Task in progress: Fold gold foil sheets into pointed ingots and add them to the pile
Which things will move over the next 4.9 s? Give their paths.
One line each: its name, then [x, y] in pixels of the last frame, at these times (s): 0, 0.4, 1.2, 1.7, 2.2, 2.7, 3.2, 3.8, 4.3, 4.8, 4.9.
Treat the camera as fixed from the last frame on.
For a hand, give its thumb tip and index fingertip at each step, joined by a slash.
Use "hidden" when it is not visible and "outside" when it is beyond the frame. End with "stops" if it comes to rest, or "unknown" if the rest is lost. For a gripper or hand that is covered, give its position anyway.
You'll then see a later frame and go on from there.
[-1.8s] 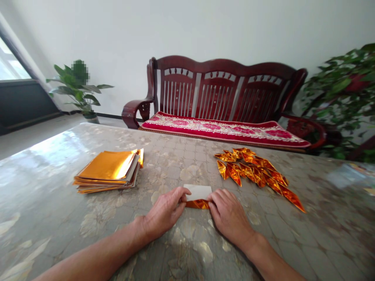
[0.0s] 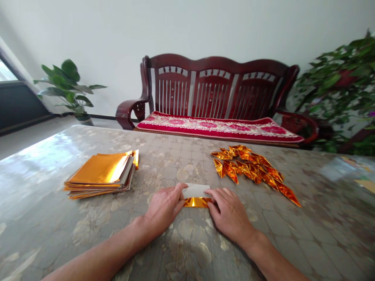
left hand: [182, 199]/[187, 189] [181, 200]/[186, 189] [186, 206]/[188, 208] [185, 206]/[182, 210] [186, 205]/[179, 209] [185, 205]/[178, 208] [186, 203]/[187, 199] [188, 217]/[194, 210] [190, 221]/[194, 209] [184, 220]/[188, 208] [183, 215]/[186, 202]
right hand: [211, 200]/[206, 195] [213, 199]/[207, 197] [210, 203]/[210, 208] [211, 201]/[213, 209] [212, 203]/[215, 208] [212, 204]/[215, 208] [213, 203]/[215, 205] [211, 203]/[212, 202] [204, 212]/[199, 210] [218, 207]/[211, 213] [215, 210]/[209, 217]

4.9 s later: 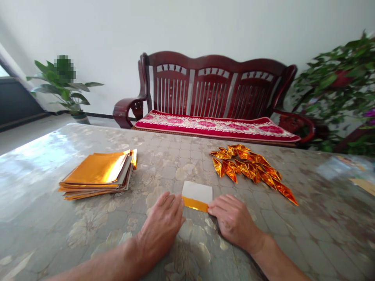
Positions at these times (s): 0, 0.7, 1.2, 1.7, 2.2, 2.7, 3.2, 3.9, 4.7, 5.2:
gold foil sheet with white back: [197, 197] [196, 197] [194, 199] [194, 200] [195, 199] [194, 200] [199, 204] [202, 205] [201, 210] [199, 211]
left hand: [183, 215]/[185, 202] [186, 201]/[191, 191] [186, 201]/[192, 193] [186, 201]/[195, 189] [185, 203]/[187, 203] [184, 211]/[190, 207] [188, 216]/[194, 212] [188, 215]/[194, 213] [192, 219]/[195, 216] [193, 219]/[194, 217]
right hand: [215, 210]/[209, 217] [207, 206]/[195, 204] [204, 208]/[193, 203] [204, 210]/[193, 201] [202, 210]/[195, 213] [207, 204]/[199, 202] [208, 198]/[207, 184] [209, 195]/[206, 184] [208, 200]/[199, 192] [203, 204]/[195, 195]

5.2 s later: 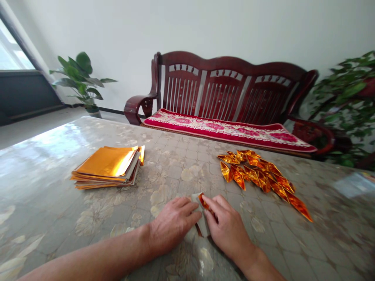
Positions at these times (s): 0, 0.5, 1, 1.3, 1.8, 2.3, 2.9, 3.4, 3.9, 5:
right hand: [208, 209]/[200, 198] [211, 204]/[201, 197] [208, 207]/[201, 196] [207, 207]/[200, 197] [205, 206]/[200, 198] [206, 207]/[201, 199] [206, 206]/[200, 199] [206, 210]/[202, 199] [209, 213]/[206, 210] [218, 230]/[225, 241]

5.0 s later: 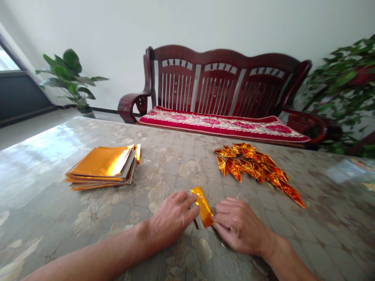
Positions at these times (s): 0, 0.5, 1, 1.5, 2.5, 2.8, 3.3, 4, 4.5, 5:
right hand: [215, 221]/[223, 231] [210, 208]/[204, 205] [205, 198]/[199, 188] [205, 203]/[202, 188] [211, 214]/[205, 189] [209, 217]/[204, 190] [212, 207]/[201, 194] [212, 208]/[200, 200] stops

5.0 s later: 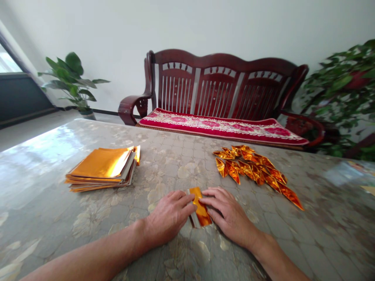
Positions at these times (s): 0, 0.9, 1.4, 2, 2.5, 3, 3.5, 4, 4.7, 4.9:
gold foil sheet with white back: [200, 208] [200, 207] [197, 205] [195, 202] [196, 197] [198, 196] [198, 195] [195, 194] [193, 197] [193, 196]
left hand: [190, 211]/[197, 210] [189, 211]/[198, 210] [187, 207]/[198, 206] [190, 216]/[192, 215] [188, 209]/[193, 209] [187, 204]/[195, 208] [193, 206]/[193, 209] [185, 203]/[191, 204] [178, 199]/[188, 199] [175, 198]/[187, 199]
right hand: [210, 208]/[199, 201] [209, 207]/[198, 201] [208, 210]/[197, 201] [205, 210]/[197, 201] [203, 210]/[196, 203] [197, 205]/[198, 210] [201, 201]/[201, 208] [197, 201]/[197, 206] [198, 197]/[200, 203] [198, 197]/[200, 203]

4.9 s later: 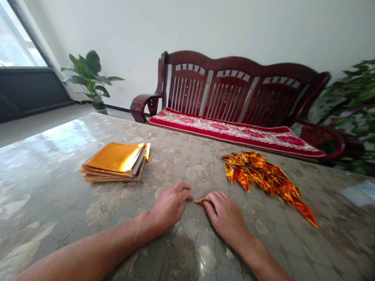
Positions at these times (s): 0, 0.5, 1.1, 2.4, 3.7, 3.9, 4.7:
left hand: [182, 199]/[193, 201] [183, 200]/[195, 203] [194, 199]/[193, 204] [192, 198]/[192, 201] [193, 197]/[193, 200] [195, 199]/[200, 199] [197, 208]/[203, 203]

